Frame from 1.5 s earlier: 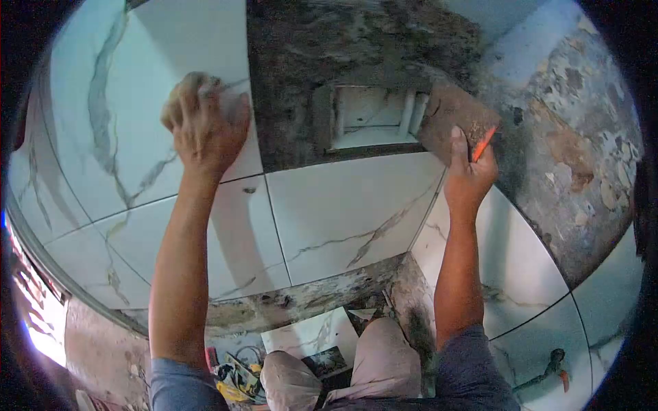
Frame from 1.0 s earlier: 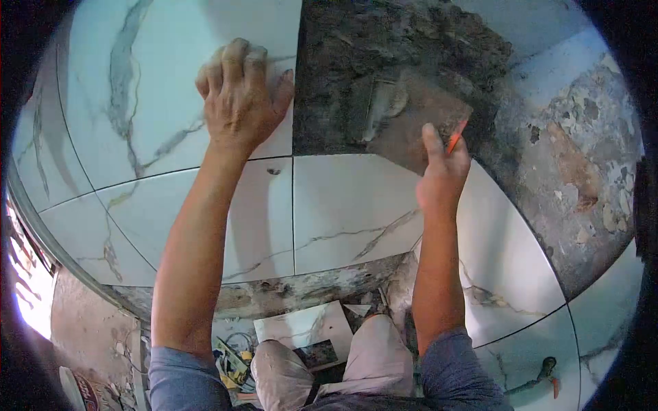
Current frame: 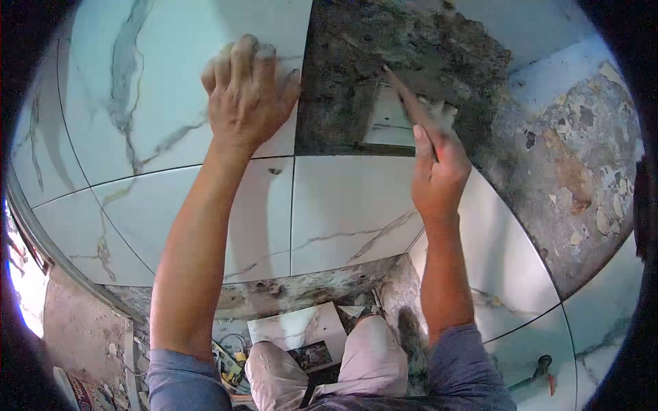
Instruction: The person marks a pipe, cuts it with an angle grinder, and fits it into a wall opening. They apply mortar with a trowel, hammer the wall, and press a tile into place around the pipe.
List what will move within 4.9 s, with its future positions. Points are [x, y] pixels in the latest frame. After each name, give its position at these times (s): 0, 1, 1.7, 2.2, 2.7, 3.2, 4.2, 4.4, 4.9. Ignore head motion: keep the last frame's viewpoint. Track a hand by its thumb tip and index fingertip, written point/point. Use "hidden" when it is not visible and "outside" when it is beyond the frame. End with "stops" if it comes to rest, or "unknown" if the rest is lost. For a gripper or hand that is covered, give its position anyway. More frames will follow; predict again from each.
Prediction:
flat scraper trowel with orange grip: [413, 108] [373, 106] [364, 123] [362, 166] [396, 248] [402, 266] [412, 266] [418, 265] [419, 269]
left hand: [293, 75]/[271, 48] [293, 74]/[271, 47] [292, 75]/[271, 51] [293, 75]/[270, 48] [289, 75]/[273, 46] [355, 137]/[377, 104] [444, 138]/[455, 104] [461, 141]/[469, 109] [447, 119]/[460, 109]
right hand: [412, 134]/[422, 120] [382, 138]/[369, 109] [377, 151]/[366, 119] [376, 189]/[365, 162] [402, 257]/[401, 252] [412, 272]/[406, 273] [426, 270]/[419, 279] [431, 270]/[425, 279] [431, 273]/[426, 274]

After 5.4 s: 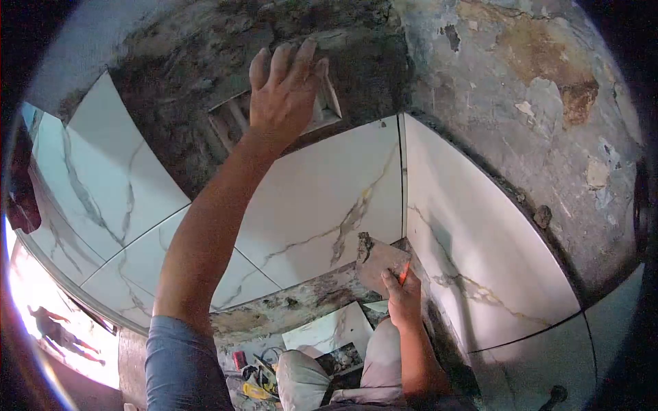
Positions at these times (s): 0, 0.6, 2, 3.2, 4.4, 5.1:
flat scraper trowel with orange grip: [382, 265] [368, 319] [394, 303] stops
hammer with orange and grey handle: hidden hidden outside [299, 343] [459, 191] [437, 176]
left hand: [305, 86]/[324, 63] [211, 241]/[209, 228] [299, 408]/[306, 409] [151, 348]/[161, 355] [328, 102]/[330, 64] [331, 109]/[332, 83]
right hand: [386, 271]/[386, 274] [370, 314]/[374, 309] [334, 374]/[337, 370] [306, 376]/[286, 341] [459, 340]/[461, 303] [484, 315]/[508, 263]

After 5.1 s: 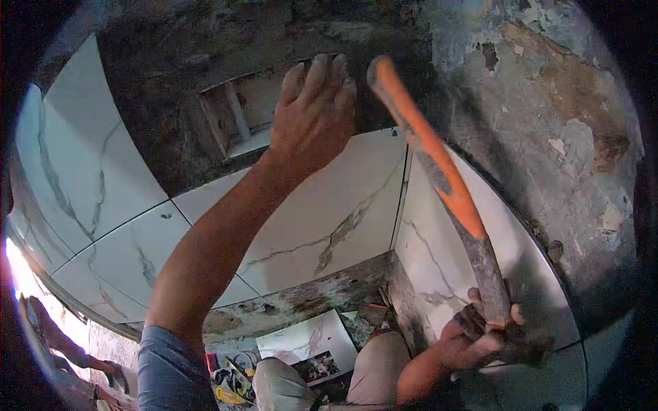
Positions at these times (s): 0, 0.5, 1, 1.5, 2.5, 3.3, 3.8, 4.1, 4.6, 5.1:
hammer with orange and grey handle: [458, 200] [502, 122] [461, 88] [458, 85] [458, 92] [547, 144] [532, 155] [501, 155] [375, 342] [398, 332]
left hand: [345, 108]/[352, 79] [327, 108]/[326, 81] [325, 105]/[327, 75] [326, 107]/[327, 75] [327, 109]/[326, 83] [347, 101]/[357, 76] [290, 116]/[289, 79] [228, 127]/[220, 95] [249, 125]/[251, 90] [356, 109]/[379, 68]
right hand: [497, 347]/[518, 295] [618, 279]/[626, 226] [611, 203]/[613, 180] [623, 194]/[599, 209] [612, 197]/[586, 220] unknown

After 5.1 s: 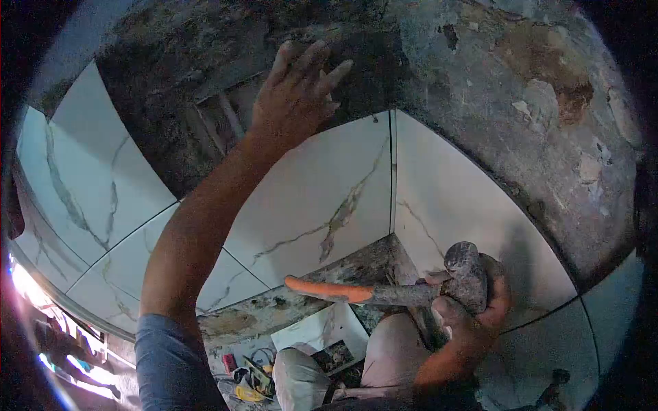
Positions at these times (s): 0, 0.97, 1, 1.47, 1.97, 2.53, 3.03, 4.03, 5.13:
hammer with orange and grey handle: [389, 295] [264, 384] [264, 389] [282, 404] [295, 410] hidden hidden hidden outside
white marble tile with rectangular cutout: [322, 335] [322, 335] [322, 335] [328, 342] [326, 342] [327, 342] [326, 344] [244, 205] [245, 67]
left hand: [335, 101]/[350, 63] [266, 390]/[261, 390] [266, 393]/[262, 393] [280, 402]/[278, 403] [291, 407]/[291, 407] [291, 380]/[284, 376] [287, 363]/[289, 359] [145, 297]/[135, 282] [155, 110]/[125, 118]
right hand: [437, 304]/[462, 260] [284, 344]/[292, 331] [294, 339]/[302, 327] [349, 321]/[366, 316] [360, 312]/[372, 314] [357, 318]/[369, 322] [360, 324]/[375, 327] [393, 194]/[387, 188] [376, 22]/[388, 34]

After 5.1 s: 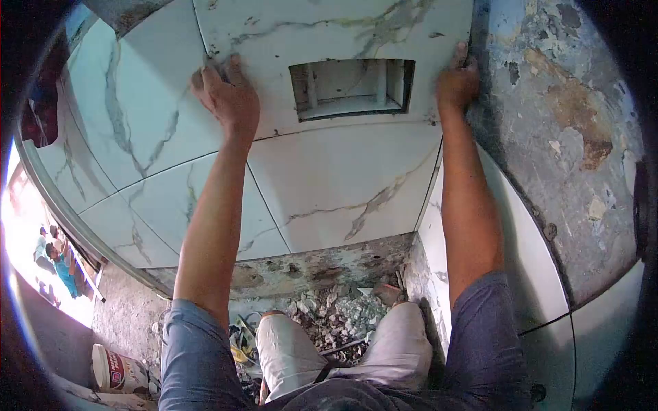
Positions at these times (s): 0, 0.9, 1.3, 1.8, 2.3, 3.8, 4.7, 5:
left hand: [245, 57]/[209, 56] [293, 71]/[247, 43] [289, 73]/[245, 47] [295, 91]/[239, 58] [294, 100]/[237, 71] [299, 62]/[302, 17] [303, 130]/[296, 122] [278, 142]/[267, 111]
right hand: [457, 43]/[462, 54] [404, 82]/[453, 61] [398, 84]/[445, 73] [397, 86]/[441, 72] stops

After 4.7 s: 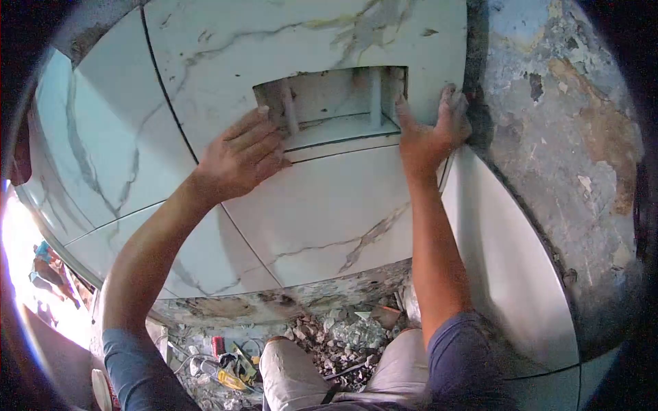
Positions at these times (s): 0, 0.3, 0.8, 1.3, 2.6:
white marble tile with rectangular cutout: [321, 53] [316, 57] [309, 57] [314, 56] [338, 55]
left hand: [281, 166]/[272, 158] [253, 180]/[233, 148] [214, 125]/[169, 90] [263, 185]/[260, 171] [288, 163]/[288, 153]
right hand: [395, 102]/[449, 85] [396, 102]/[447, 84] [397, 98]/[444, 84] [396, 102]/[447, 85] [398, 115]/[441, 96]

